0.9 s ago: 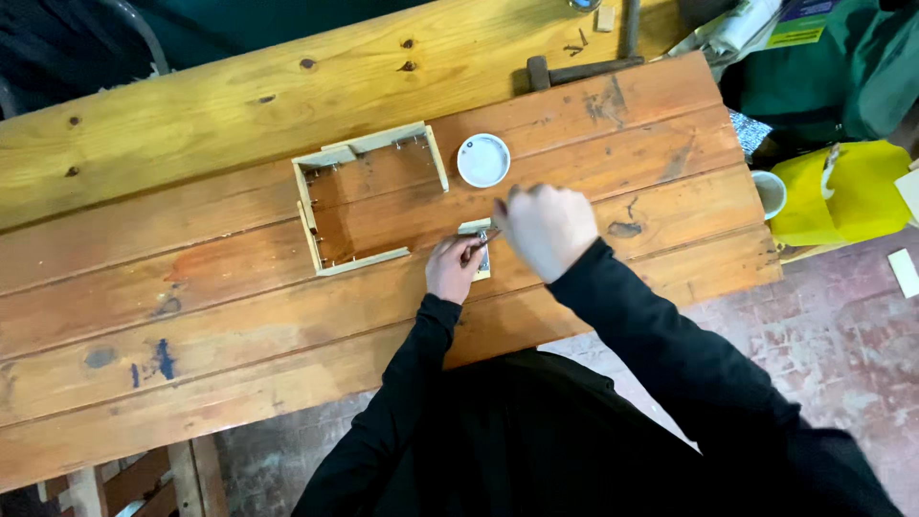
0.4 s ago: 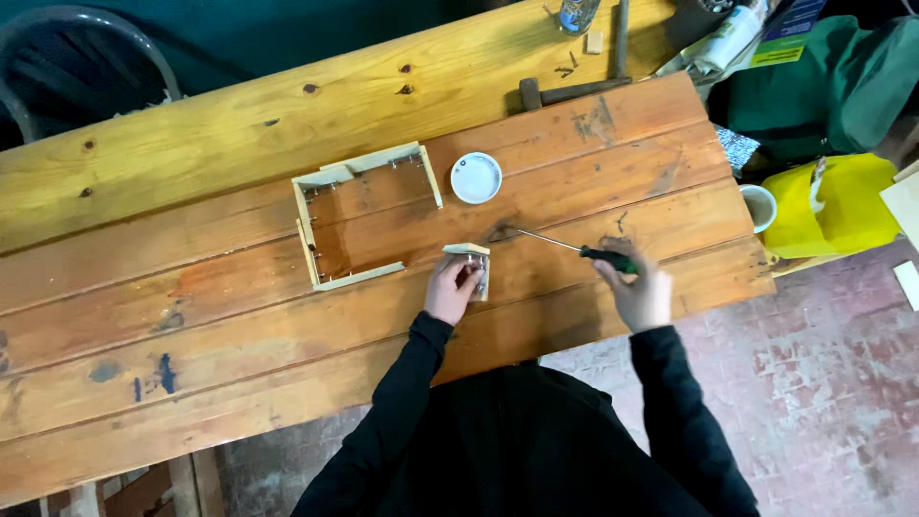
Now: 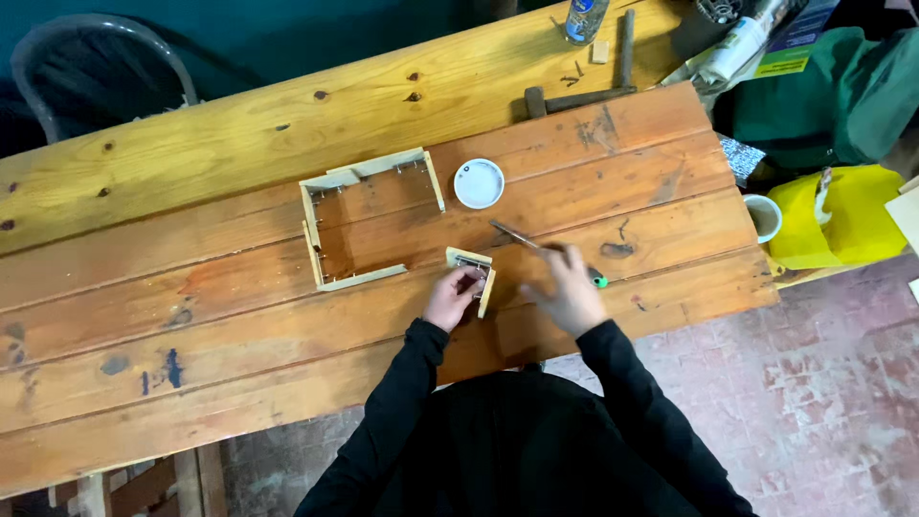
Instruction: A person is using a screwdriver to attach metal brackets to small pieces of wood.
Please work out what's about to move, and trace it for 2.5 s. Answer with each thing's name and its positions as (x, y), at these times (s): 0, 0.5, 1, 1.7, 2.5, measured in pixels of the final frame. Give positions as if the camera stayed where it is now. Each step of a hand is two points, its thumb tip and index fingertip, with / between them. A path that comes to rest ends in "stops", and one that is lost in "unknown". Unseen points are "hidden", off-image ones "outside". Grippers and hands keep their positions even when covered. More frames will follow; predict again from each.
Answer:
small L-shaped wooden corner piece with metal bracket: (481, 273) (479, 283) (478, 287) (470, 264) (447, 243)
left hand: (484, 283)/(482, 274) (478, 294)/(478, 280) (457, 311)/(461, 300) (446, 296)/(454, 275) (395, 286)/(374, 259)
right hand: (521, 287)/(531, 252) (486, 302)/(483, 282) (482, 288)/(474, 284) (465, 289)/(465, 272) (446, 260)/(453, 244)

